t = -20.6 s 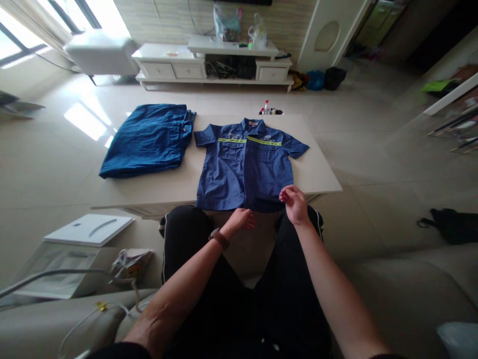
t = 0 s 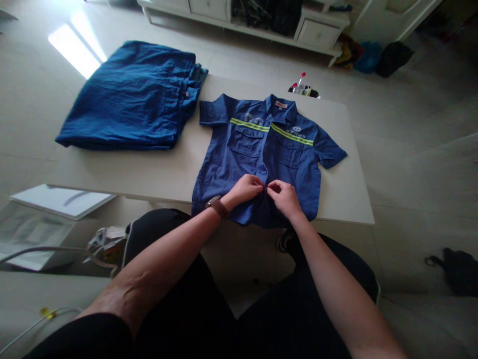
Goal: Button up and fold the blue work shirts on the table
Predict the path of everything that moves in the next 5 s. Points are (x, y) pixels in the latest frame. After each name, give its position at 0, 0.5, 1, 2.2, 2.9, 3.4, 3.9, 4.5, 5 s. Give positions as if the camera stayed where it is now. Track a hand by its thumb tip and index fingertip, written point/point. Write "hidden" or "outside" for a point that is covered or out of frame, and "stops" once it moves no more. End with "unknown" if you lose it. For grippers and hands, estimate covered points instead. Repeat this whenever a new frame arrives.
blue short-sleeved work shirt with yellow stripes: (265, 158) (266, 157) (266, 158) (267, 165) stops
left hand: (262, 190)/(264, 191) (266, 189)/(262, 186) (264, 194)/(263, 192) (260, 195)/(264, 194) (264, 196)/(267, 195) (263, 190)/(268, 192) (270, 189)/(268, 190) (268, 190)/(267, 188) (265, 203)/(264, 201)

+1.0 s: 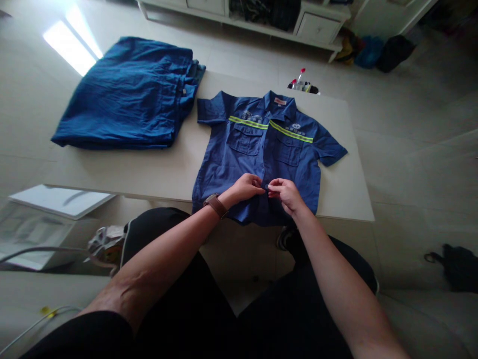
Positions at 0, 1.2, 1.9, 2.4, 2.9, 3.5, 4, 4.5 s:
blue short-sleeved work shirt with yellow stripes: (264, 156) (266, 163) (267, 163) (265, 162) (265, 163) (266, 163) (264, 166) (265, 168)
right hand: (266, 186)/(271, 186) (269, 194)/(268, 191) (272, 194)/(271, 190) (273, 191)/(270, 191) (271, 188)/(269, 188) (269, 183)/(273, 185) (268, 182)/(273, 182) (264, 189)/(269, 185)

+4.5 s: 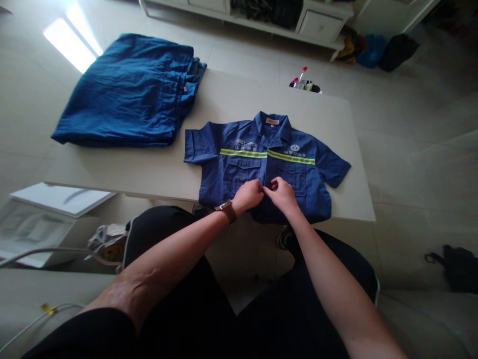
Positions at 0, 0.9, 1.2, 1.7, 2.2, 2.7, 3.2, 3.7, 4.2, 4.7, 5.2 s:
blue short-sleeved work shirt with yellow stripes: (266, 168) (267, 169) (267, 169) (266, 169) (265, 169) (264, 169) (266, 170) (270, 177) stops
left hand: (260, 194)/(262, 194) (260, 186)/(263, 185) (258, 187)/(261, 185) (260, 186)/(265, 185) (260, 186)/(266, 185) (267, 184)/(264, 184) (263, 189)/(267, 186) (267, 202)/(268, 203) (269, 184)/(273, 180) (269, 184)/(273, 183) (268, 184)/(274, 185)
right hand: (265, 188)/(270, 184) (272, 187)/(271, 186) (271, 188)/(270, 186) (269, 189)/(268, 185) (270, 187)/(267, 185) (270, 183)/(270, 186) (268, 182)/(271, 187) (273, 184)/(276, 180) (279, 186)/(277, 181) (277, 187)/(277, 185) (274, 184)/(274, 185)

